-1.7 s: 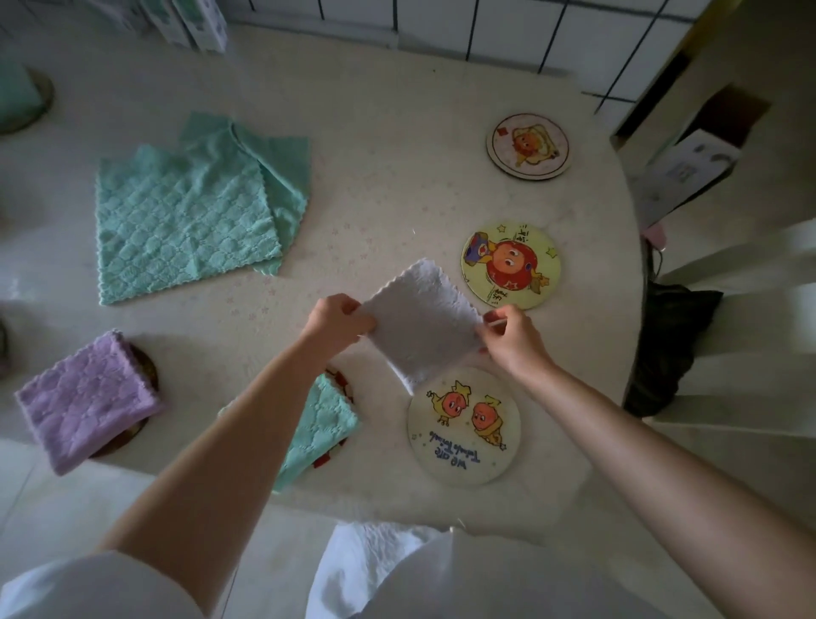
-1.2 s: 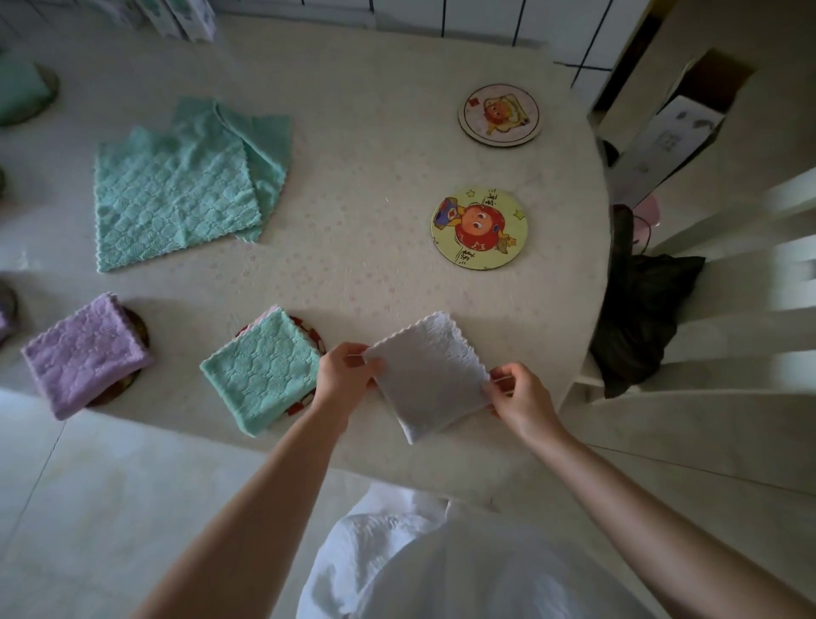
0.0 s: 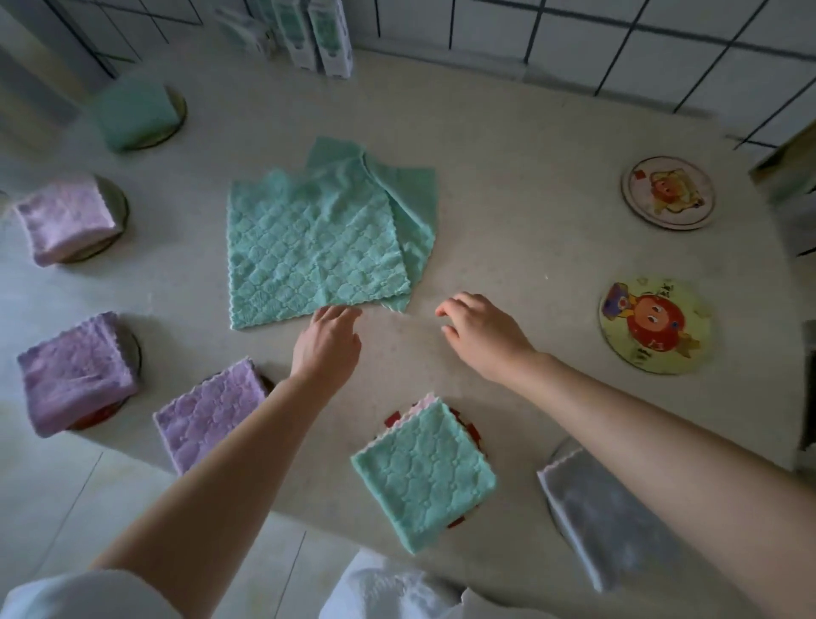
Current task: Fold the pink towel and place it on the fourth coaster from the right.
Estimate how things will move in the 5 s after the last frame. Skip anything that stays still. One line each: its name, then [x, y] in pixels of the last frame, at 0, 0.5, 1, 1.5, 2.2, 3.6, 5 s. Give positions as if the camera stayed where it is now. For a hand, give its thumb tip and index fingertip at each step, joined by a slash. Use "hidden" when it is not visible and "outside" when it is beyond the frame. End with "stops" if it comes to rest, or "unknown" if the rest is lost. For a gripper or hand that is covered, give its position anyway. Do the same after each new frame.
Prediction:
pink and green two-sided towel: [315, 243] [311, 240] [304, 220] [320, 108] [576, 265] [549, 302] [555, 296]
left hand: [349, 332]/[357, 306] [328, 320]/[337, 292] [280, 275]/[285, 277] [218, 85]/[231, 80] [498, 312]/[514, 289] [475, 287]/[469, 301] [535, 373]/[520, 331]
right hand: [447, 321]/[441, 310] [407, 293]/[393, 291] [376, 226]/[374, 231] [405, 26]/[394, 18] [714, 296]/[692, 272] [636, 256]/[635, 254] [668, 353]/[635, 329]

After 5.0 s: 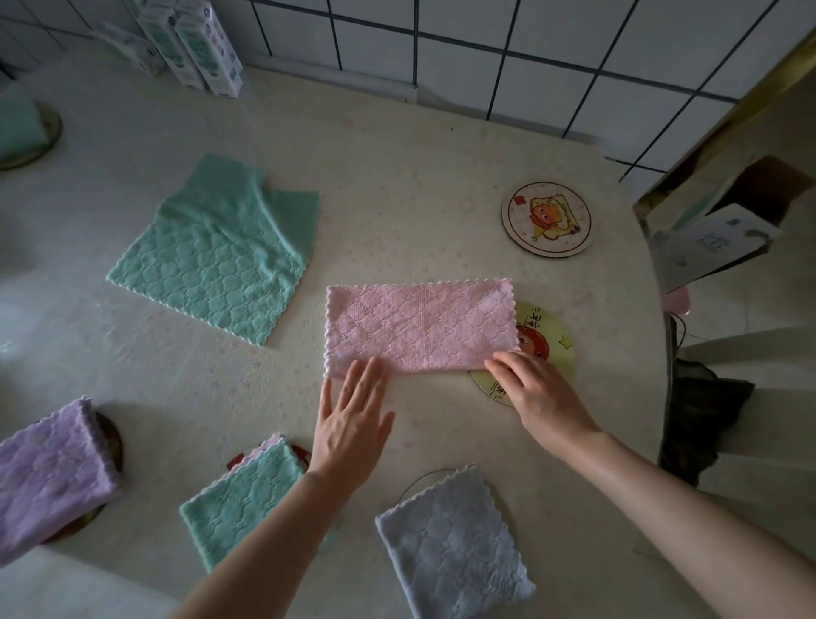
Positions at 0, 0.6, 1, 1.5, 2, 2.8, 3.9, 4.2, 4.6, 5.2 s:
pink and green two-sided towel: [421, 327] [416, 321] [407, 356] [414, 401] [394, 361] [393, 355] [394, 357] [440, 341] [523, 348] [521, 358]
left hand: [390, 410]/[379, 365] [368, 378]/[347, 333] [416, 426]/[417, 391] [395, 451]/[408, 427] [365, 366]/[371, 382] [348, 338]/[363, 370] [345, 340]/[341, 328] [391, 340]/[386, 322] [471, 337]/[472, 324] [429, 329]/[428, 317]
right hand: [525, 388]/[496, 361] [493, 374]/[473, 368] [435, 446]/[419, 426] [500, 406]/[444, 400] [430, 349]/[458, 366] [423, 314]/[431, 314] [440, 375]/[447, 379] [494, 351]/[497, 347] [572, 354]/[574, 350] [582, 341]/[579, 325]

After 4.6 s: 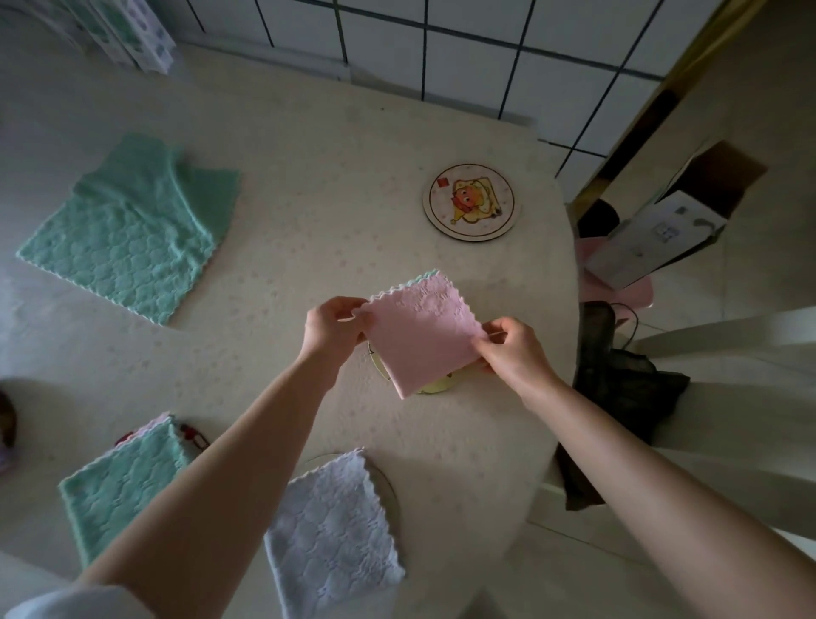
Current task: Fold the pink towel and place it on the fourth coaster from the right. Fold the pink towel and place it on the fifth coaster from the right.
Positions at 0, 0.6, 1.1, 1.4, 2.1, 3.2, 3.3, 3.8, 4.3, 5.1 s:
pink and green two-sided towel: [138, 228] [138, 228] [138, 228] [138, 228] [138, 220] [240, 302] [235, 296] [256, 291] [259, 287] [244, 280]
left hand: [369, 320]/[369, 306] [329, 311]/[331, 299] [190, 305]/[200, 290] [182, 297]/[181, 270] [169, 298]/[178, 270] [168, 401]/[174, 390] [151, 378]/[149, 366] [143, 303]/[143, 298] [137, 286]/[142, 290] [258, 356]/[234, 322]
right hand: [470, 339]/[476, 336] [480, 326]/[479, 309] [317, 255]/[306, 251] [269, 223]/[242, 221] [244, 196]/[225, 196] [349, 311]/[338, 308] [337, 293]/[328, 288] [306, 222]/[307, 218] [303, 211]/[314, 215] [319, 295]/[302, 287]

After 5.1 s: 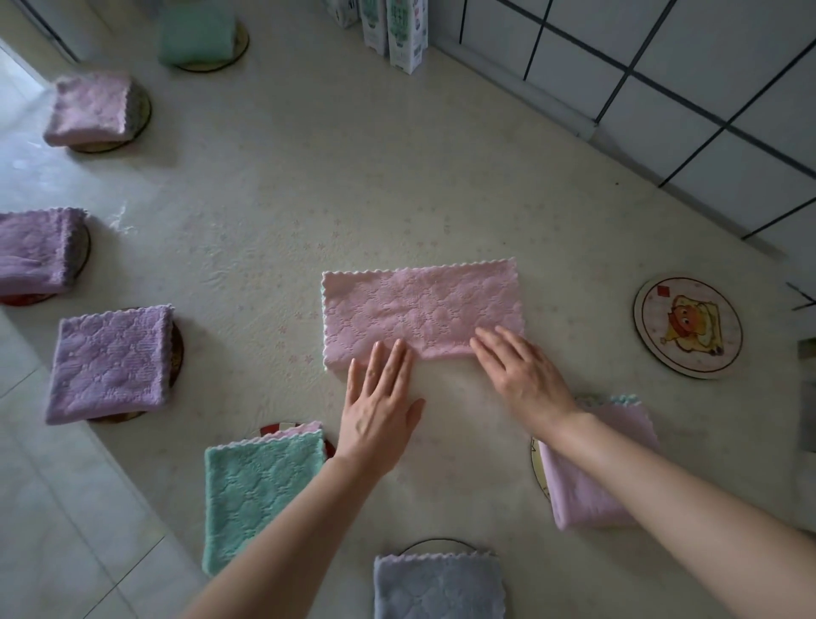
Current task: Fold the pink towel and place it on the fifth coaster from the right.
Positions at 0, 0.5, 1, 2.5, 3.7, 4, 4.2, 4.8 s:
pink and green two-sided towel: [422, 311] [425, 308] [412, 333] [396, 378] [399, 394] [407, 410] [457, 385] [722, 326]
left hand: [418, 400]/[403, 353] [386, 386]/[349, 344] [439, 407]/[437, 368] [357, 384]/[376, 397] [345, 366]/[330, 362] [359, 380]/[351, 389] [398, 381]/[394, 372] [657, 301]/[652, 278]
right hand: [503, 367]/[480, 344] [508, 353]/[496, 347] [458, 409]/[447, 396] [440, 360]/[465, 378] [447, 401]/[467, 385] [456, 420]/[466, 415] [507, 401]/[516, 392] [776, 335]/[772, 328]

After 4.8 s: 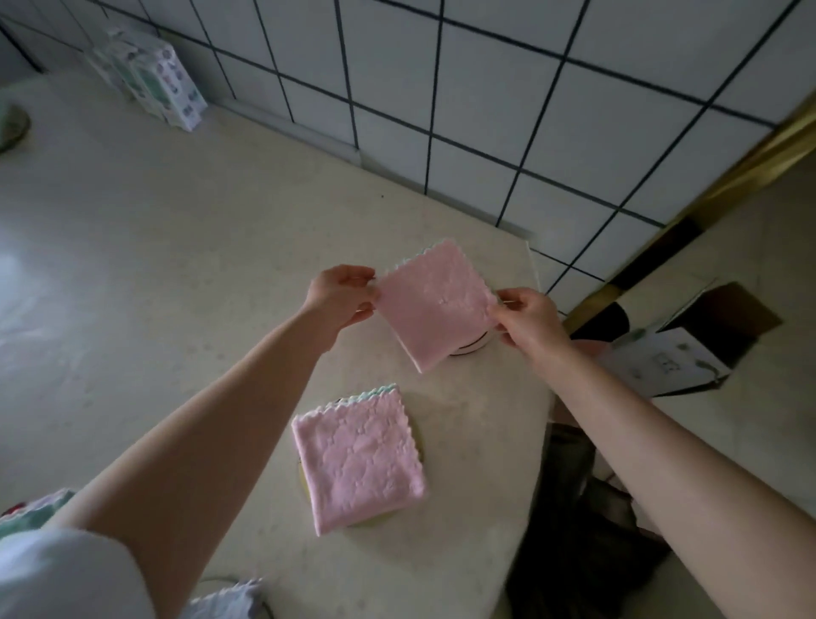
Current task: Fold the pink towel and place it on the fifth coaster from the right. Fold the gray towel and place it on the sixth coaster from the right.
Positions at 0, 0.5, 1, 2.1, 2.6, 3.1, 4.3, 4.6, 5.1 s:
gray towel: [223, 604] [223, 604] [223, 604] [223, 604] [223, 604] [223, 604] outside outside outside
left hand: [379, 294]/[376, 274] [398, 300]/[395, 287] [391, 306]/[392, 300] [316, 410]/[319, 407] [307, 427]/[311, 420] [297, 485]/[291, 476] outside outside outside
right hand: [486, 302]/[490, 297] [495, 306]/[505, 298] [494, 290]/[495, 286] [432, 441]/[441, 430] [430, 481]/[434, 473] [428, 432]/[421, 425] outside outside outside

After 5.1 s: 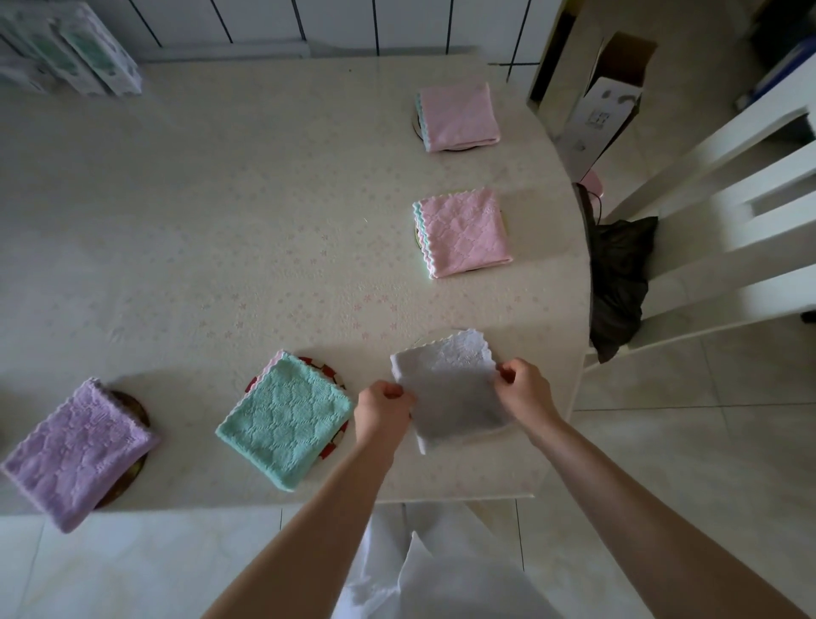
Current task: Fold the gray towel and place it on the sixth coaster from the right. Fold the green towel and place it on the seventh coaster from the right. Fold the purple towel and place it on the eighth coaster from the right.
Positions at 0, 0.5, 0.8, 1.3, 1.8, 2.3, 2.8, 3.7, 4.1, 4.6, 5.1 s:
gray towel: [450, 388] [451, 385] [449, 383] [474, 373] stops
folded green towel: [284, 419] [284, 419] [284, 419] [284, 419] [283, 416] [287, 417] [292, 410] [291, 416] [301, 416] stops
left hand: [412, 397]/[410, 392] [416, 363]/[406, 354] [406, 362]/[398, 354] [286, 426]/[287, 415] [253, 462]/[257, 461] [260, 455]/[256, 461] [237, 411]/[239, 405] [203, 443]/[207, 428] [67, 480]/[71, 464] [18, 499]/[26, 490] [34, 495]/[22, 504]
right hand: [493, 372]/[497, 374] [501, 371]/[499, 361] [500, 368]/[498, 358] [397, 366]/[392, 352] [320, 380]/[335, 372] [315, 383]/[321, 389] [326, 396]/[337, 394] [313, 415]/[317, 380] [185, 423]/[186, 404] [111, 426]/[130, 409] [118, 414]/[138, 414]

